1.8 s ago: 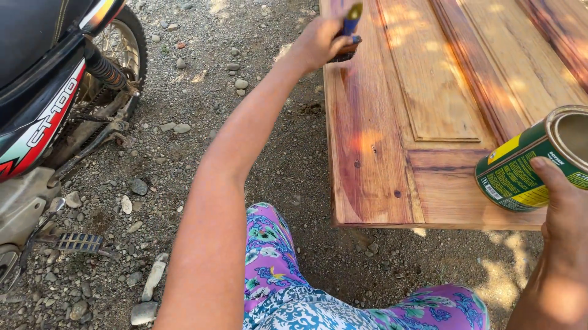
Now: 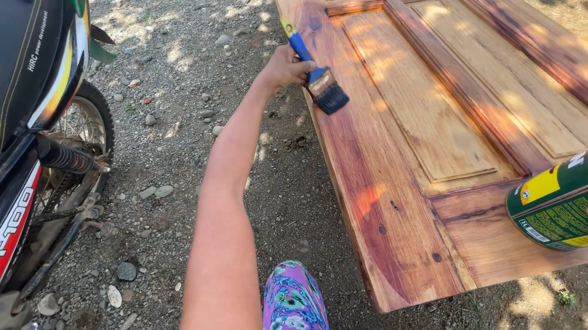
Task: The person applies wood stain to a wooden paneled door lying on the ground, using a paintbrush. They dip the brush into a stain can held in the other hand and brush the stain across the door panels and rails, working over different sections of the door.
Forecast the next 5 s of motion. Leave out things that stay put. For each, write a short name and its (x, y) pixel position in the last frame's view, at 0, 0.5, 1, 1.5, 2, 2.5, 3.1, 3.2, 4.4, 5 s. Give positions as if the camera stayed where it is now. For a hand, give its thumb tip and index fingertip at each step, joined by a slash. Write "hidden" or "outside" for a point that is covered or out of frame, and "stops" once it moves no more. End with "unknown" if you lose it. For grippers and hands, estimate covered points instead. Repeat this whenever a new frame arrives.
paintbrush with blue and yellow handle: (312, 70) (318, 87) (319, 49) (395, 153) (331, 73) (380, 173) (376, 118) (394, 134) (348, 236) (326, 223)
green and yellow wood stain can: hidden hidden hidden (557, 197) outside (586, 210) outside outside (573, 233) (559, 226)
left hand: (311, 65)/(309, 58) (322, 90)/(315, 90) (322, 45)/(320, 39) (397, 159)/(386, 154) (340, 72)/(336, 62) (383, 182)/(369, 181) (384, 123)/(377, 116) (399, 142)/(389, 138) (354, 252)/(345, 245) (335, 229)/(329, 219)

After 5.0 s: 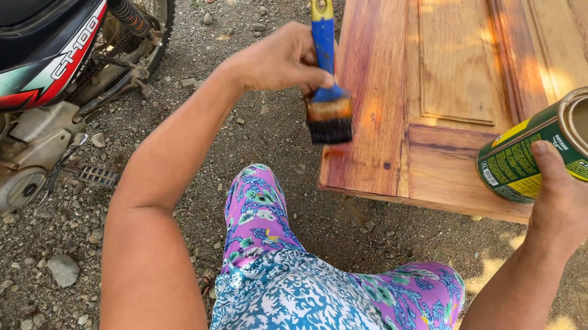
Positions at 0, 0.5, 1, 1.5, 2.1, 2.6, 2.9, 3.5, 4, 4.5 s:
paintbrush with blue and yellow handle: (326, 78) (353, 90) outside outside outside (467, 57) (461, 48) (442, 2) outside outside
green and yellow wood stain can: (537, 149) (554, 156) (570, 140) (572, 155) (579, 150) outside outside (580, 144) (568, 143) outside
left hand: (331, 84)/(330, 78) (353, 83)/(357, 75) outside outside outside (473, 49)/(463, 42) (468, 42)/(456, 40) (450, 0)/outside outside outside
right hand: (540, 147)/(550, 139) (537, 153)/(584, 139) (536, 150)/outside (540, 158)/outside (539, 151)/outside (543, 144)/outside (547, 141)/outside (536, 144)/outside (528, 140)/outside outside

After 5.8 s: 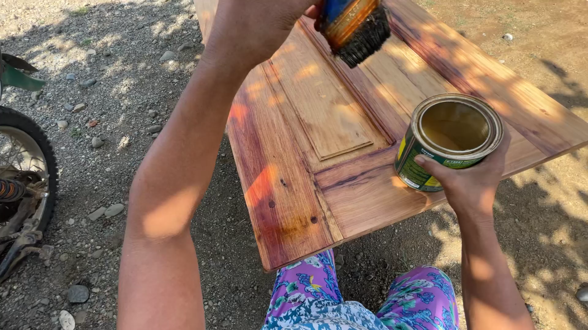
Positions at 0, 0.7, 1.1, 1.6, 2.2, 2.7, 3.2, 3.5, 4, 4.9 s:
paintbrush with blue and yellow handle: (347, 16) (445, 111) (438, 111) (436, 132) (423, 107) (422, 100) (430, 102) (441, 116) (404, 71) (315, 101)
green and yellow wood stain can: (448, 143) (420, 164) (421, 165) (422, 167) (423, 160) (424, 151) (424, 147) (426, 150) (433, 152) (441, 150)
left hand: outside (450, 133)/(450, 113) (446, 131)/(450, 105) (436, 148)/(448, 117) (434, 128)/(431, 107) (432, 114)/(432, 92) (434, 113)/(440, 89) (437, 125)/(452, 94) (416, 73)/(409, 55) (319, 93)/(312, 89)
right hand: (419, 159)/(481, 122) (379, 187)/(453, 133) (380, 187)/(457, 137) (380, 187)/(459, 140) (382, 181)/(458, 137) (383, 174)/(455, 129) (383, 167)/(454, 121) (386, 163)/(457, 119) (401, 158)/(469, 122) (420, 161)/(474, 129)

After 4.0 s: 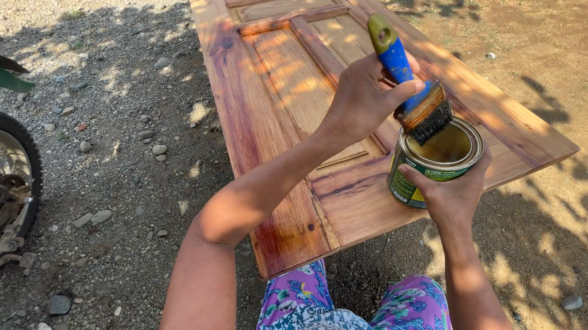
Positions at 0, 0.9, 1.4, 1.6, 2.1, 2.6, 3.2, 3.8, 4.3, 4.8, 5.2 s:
paintbrush with blue and yellow handle: (409, 84) (317, 110) (312, 62) (348, 106) (344, 106) (363, 113) (313, 102) (285, 83) (308, 130) (298, 92) (311, 121)
green and yellow wood stain can: (434, 163) (441, 161) (446, 163) (445, 163) (471, 147) (472, 150) (469, 147) (465, 150) (466, 149) stops
left hand: (420, 86)/(414, 69) (321, 102)/(314, 98) (319, 65)/(315, 62) (351, 106)/(348, 103) (350, 100)/(342, 89) (367, 110)/(361, 102) (319, 100)/(314, 92) (292, 87)/(287, 80) (313, 136)/(312, 128) (301, 95)/(302, 88) (312, 124)/(313, 118)
right hand: (402, 168)/(468, 135) (420, 171)/(472, 142) (426, 175)/(476, 144) (423, 173)/(473, 144) (450, 154)/(500, 127) (448, 156)/(497, 130) (447, 154)/(489, 129) (454, 155)/(473, 137) (457, 156)/(473, 138) stops

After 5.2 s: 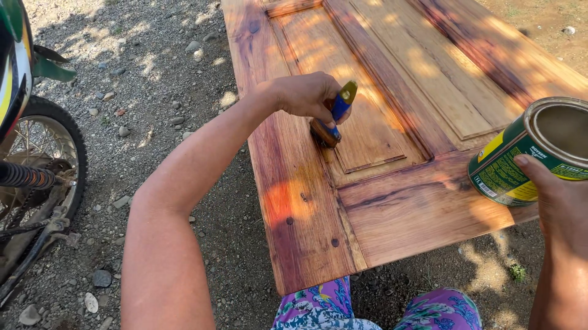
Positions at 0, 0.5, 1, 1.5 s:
paintbrush with blue and yellow handle: (333, 117) (326, 70) (315, 65) (314, 61)
green and yellow wood stain can: (531, 153) (548, 163) (542, 158) (545, 162)
left hand: (334, 121)/(336, 114) (329, 73)/(332, 67) (315, 68)/(318, 61) (312, 65)/(313, 59)
right hand: (519, 160)/(539, 141) (539, 172)/(544, 162) (540, 169)/(538, 168) (544, 171)/(541, 168)

